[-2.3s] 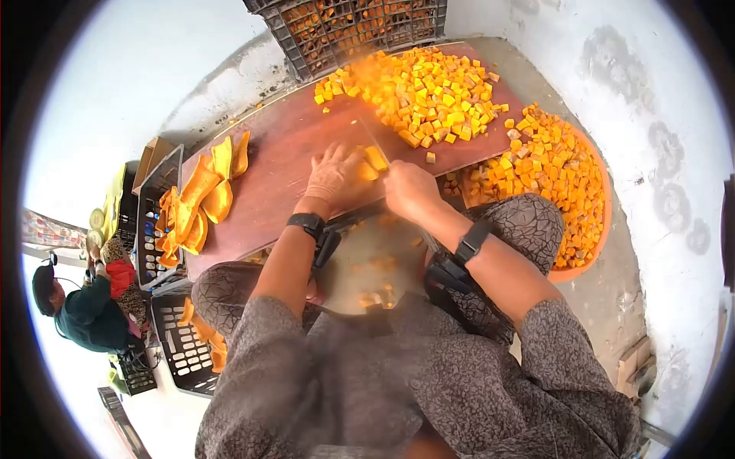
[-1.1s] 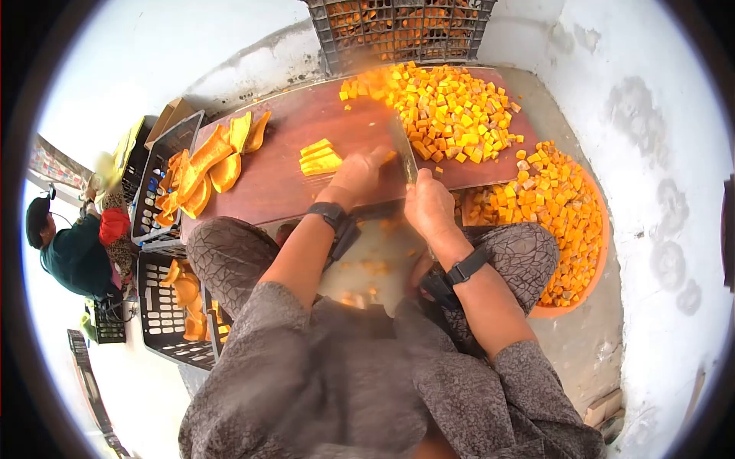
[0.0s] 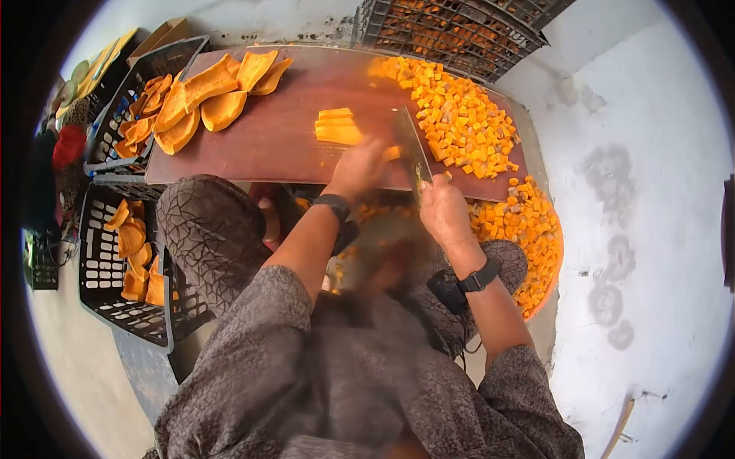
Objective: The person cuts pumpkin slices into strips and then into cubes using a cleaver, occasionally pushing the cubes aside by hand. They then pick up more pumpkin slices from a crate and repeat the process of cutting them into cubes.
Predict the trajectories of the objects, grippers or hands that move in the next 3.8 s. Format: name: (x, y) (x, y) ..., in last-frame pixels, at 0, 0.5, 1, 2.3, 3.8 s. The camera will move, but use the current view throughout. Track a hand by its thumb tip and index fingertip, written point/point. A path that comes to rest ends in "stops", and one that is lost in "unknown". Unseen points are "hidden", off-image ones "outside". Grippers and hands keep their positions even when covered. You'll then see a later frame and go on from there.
steel cleaver: (412, 149) (403, 137) (407, 133) (397, 147) (413, 152)
pumpkin strip: (339, 139) (339, 139) (339, 139) (351, 140) (388, 150)
left hand: (381, 158)/(381, 150) (382, 159)/(382, 151) (380, 159)/(383, 150) (344, 139)/(347, 125) (372, 166)/(386, 147)
right hand: (423, 186)/(432, 188) (413, 175)/(418, 175) (420, 166)/(428, 169) (409, 179)/(417, 183) (423, 186)/(429, 192)

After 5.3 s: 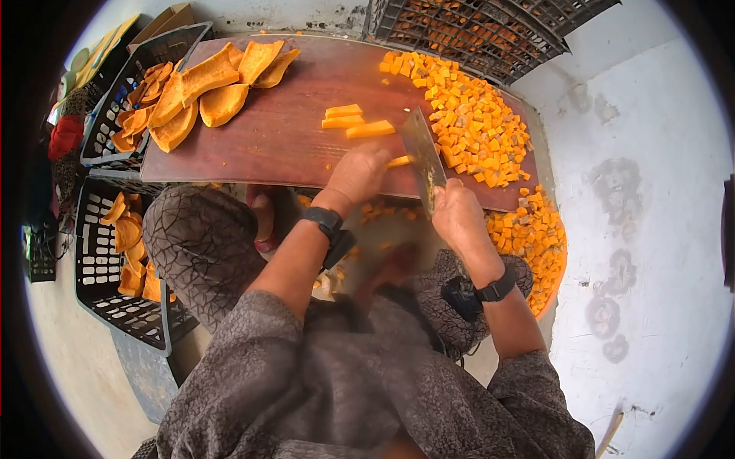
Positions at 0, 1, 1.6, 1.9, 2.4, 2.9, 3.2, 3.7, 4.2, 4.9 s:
steel cleaver: (423, 155) (413, 142) (411, 150) (414, 148) (421, 154) (426, 158) (417, 181) (451, 140) (462, 111) (428, 150)
long pumpkin strip: (370, 130) (370, 130) (370, 130) (370, 130) (370, 130) (387, 128) (386, 130) (387, 135) (401, 147) (398, 154)
left hand: (380, 167)/(385, 160) (386, 168)/(388, 165) (387, 165)/(388, 162) (389, 166)/(389, 165) (380, 152)/(386, 137) (373, 140)/(375, 122) (367, 139)/(368, 128) (365, 146)/(363, 141) (375, 153)/(375, 147) (379, 163)/(379, 154)
right hand: (437, 191)/(445, 196) (425, 181)/(429, 184) (422, 189)/(431, 194) (422, 179)/(427, 182) (431, 189)/(435, 198) (442, 197)/(448, 204) (441, 216)/(451, 217) (473, 171)/(480, 171) (474, 137)/(479, 140) (448, 189)/(457, 192)

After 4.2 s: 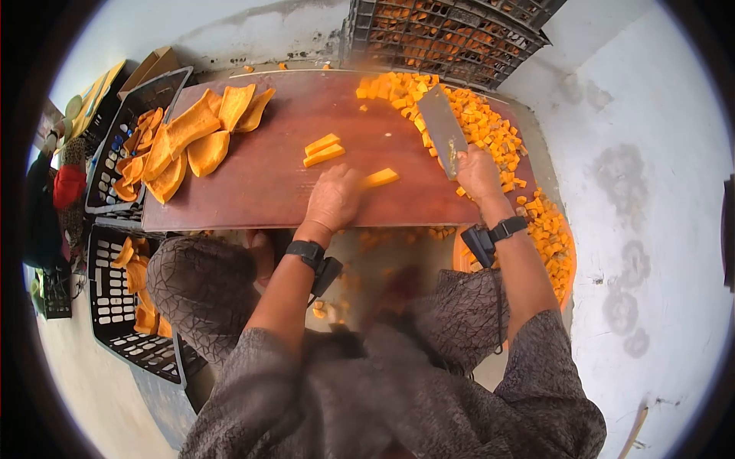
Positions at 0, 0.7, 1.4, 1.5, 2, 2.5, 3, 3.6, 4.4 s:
steel cleaver: (442, 129) (407, 178) (404, 150) (400, 156) (393, 142) (384, 173) (403, 150) (371, 153) (405, 175)
long pumpkin strip: (380, 178) (359, 196) (355, 200) (353, 198) (338, 201) (341, 197) (343, 202) hidden hidden
left hand: (357, 186)/(356, 180) (362, 195)/(361, 186) (361, 195)/(365, 185) (361, 196)/(367, 185) (359, 196)/(364, 184) (363, 195)/(367, 184) (365, 195)/(368, 189) (361, 194)/(365, 189) (315, 163)/(308, 154)
right hand: (458, 154)/(464, 156) (432, 215)/(442, 216) (419, 182)/(426, 183) (421, 194)/(429, 195) (406, 179)/(410, 180) (402, 209)/(410, 212) (414, 183)/(422, 187) (391, 193)/(396, 190) (421, 207)/(428, 211)

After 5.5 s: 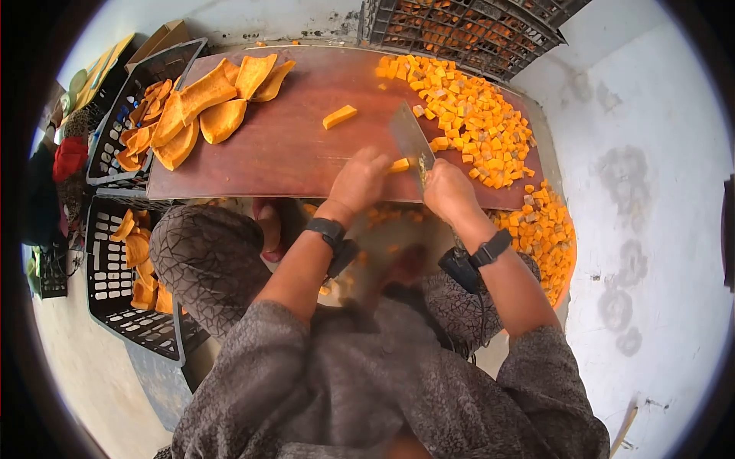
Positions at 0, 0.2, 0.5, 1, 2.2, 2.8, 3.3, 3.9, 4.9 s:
steel cleaver: (411, 139) (411, 133) (412, 141) (421, 133) (403, 157) (408, 134) (432, 147) (420, 159) (430, 134)
pumpkin strip: (339, 116) (339, 116) (339, 116) (339, 116) (339, 116) (339, 116) (347, 123) (405, 177) (401, 174)
left hand: (383, 168)/(387, 165) (383, 170)/(386, 166) (382, 170)/(385, 165) (382, 171)/(385, 166) (382, 172)/(385, 167) (370, 152)/(376, 141) (340, 132)/(342, 118) (395, 184)/(399, 174) (391, 180)/(394, 171)
right hand: (428, 174)/(435, 176) (425, 167)/(434, 170) (428, 177)/(438, 180) (429, 163)/(436, 164) (423, 196)/(429, 197) (428, 172)/(434, 177) (446, 176)/(455, 181) (440, 196)/(450, 198) (444, 163)/(449, 166)

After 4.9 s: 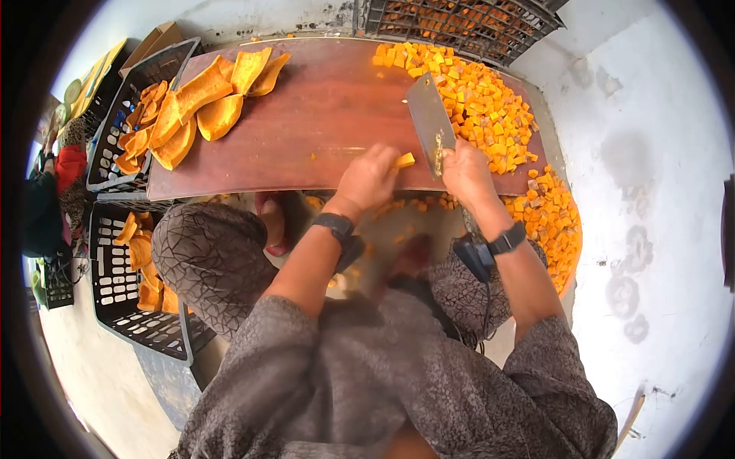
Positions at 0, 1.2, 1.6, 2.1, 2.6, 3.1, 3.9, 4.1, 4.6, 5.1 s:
steel cleaver: (431, 120) (406, 119) (407, 117) (403, 129) (400, 129) (433, 103) (432, 137) (442, 114) (461, 85) (486, 87)
pumpkin strip: (403, 162) (400, 156) (401, 156) (394, 159) (398, 152) (403, 145) hidden hidden hidden hidden
left hand: (393, 169)/(396, 159) (396, 162)/(395, 155) (393, 163)/(393, 155) (388, 163)/(392, 152) (387, 163)/(393, 152) (390, 153)/(401, 137) (370, 139)/(372, 133) (370, 138)/(374, 135) (378, 138)/(380, 134) (376, 135)/(374, 132)
right hand: (446, 150)/(452, 152) (421, 151)/(426, 156) (423, 149)/(430, 154) (427, 166)/(437, 168) (421, 169)/(423, 168) (440, 143)/(446, 147) (466, 175)/(468, 167) (474, 152)/(476, 145) (484, 127)/(488, 124) (490, 106)/(486, 115)

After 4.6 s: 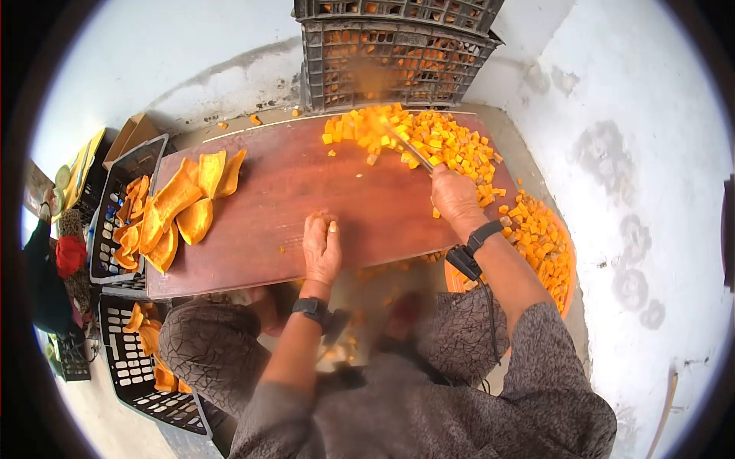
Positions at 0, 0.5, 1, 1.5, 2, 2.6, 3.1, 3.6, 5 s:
steel cleaver: (407, 146) (433, 139) (381, 189) (371, 204) (349, 212) (355, 206) (372, 202) (360, 204) (370, 201)
curved pumpkin slice: (194, 220) (194, 220) (194, 220) (195, 213) (199, 214) (271, 223) (304, 227) (312, 233) (318, 231)
left hand: (333, 225)/(335, 220) (331, 223)/(330, 219) (325, 221)/(323, 212) (191, 222)/(180, 218) (187, 234)/(176, 238) (256, 241)/(243, 238) (272, 234)/(261, 227) (283, 238)/(269, 218) (313, 260)/(290, 234)
right hand: (438, 182)/(442, 178) (441, 158)/(439, 168) (406, 212)/(408, 218) (393, 229)/(404, 229) (378, 244)/(387, 242) (382, 238)/(393, 238) (391, 230)/(400, 231) (384, 238)/(392, 239) (389, 231)/(398, 230)

